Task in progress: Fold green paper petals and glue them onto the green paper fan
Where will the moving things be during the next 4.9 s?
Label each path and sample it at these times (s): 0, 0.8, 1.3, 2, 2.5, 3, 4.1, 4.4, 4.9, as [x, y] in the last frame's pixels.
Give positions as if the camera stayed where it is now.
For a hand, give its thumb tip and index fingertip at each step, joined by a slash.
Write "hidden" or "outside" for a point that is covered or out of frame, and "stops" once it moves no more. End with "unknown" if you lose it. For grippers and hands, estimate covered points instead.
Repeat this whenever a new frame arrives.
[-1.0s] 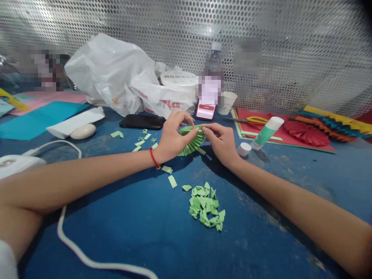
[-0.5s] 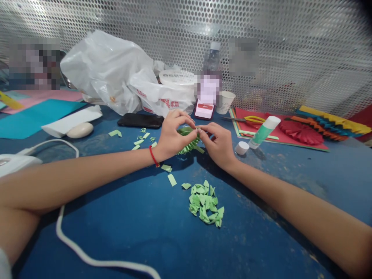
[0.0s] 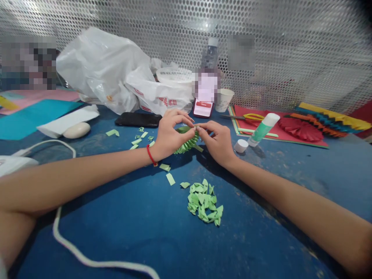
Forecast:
green pleated paper fan: [186, 140] [188, 140] [187, 141] [189, 138] [192, 126] [182, 134] [177, 139] [175, 141] [174, 145]
left hand: [197, 127]/[193, 130] [196, 130]/[192, 133] [198, 129]/[194, 131] [191, 121]/[189, 118] [200, 129]/[200, 124] [187, 122]/[192, 123] [187, 138]/[183, 139] [186, 139]/[182, 139] [185, 143]/[182, 144]
right hand: [198, 128]/[192, 128] [202, 128]/[196, 131] [198, 129]/[193, 132] [204, 128]/[197, 128] [209, 122]/[208, 122] [190, 139]/[193, 133] [190, 144]/[194, 136] [188, 145]/[190, 138] [187, 146]/[190, 138]

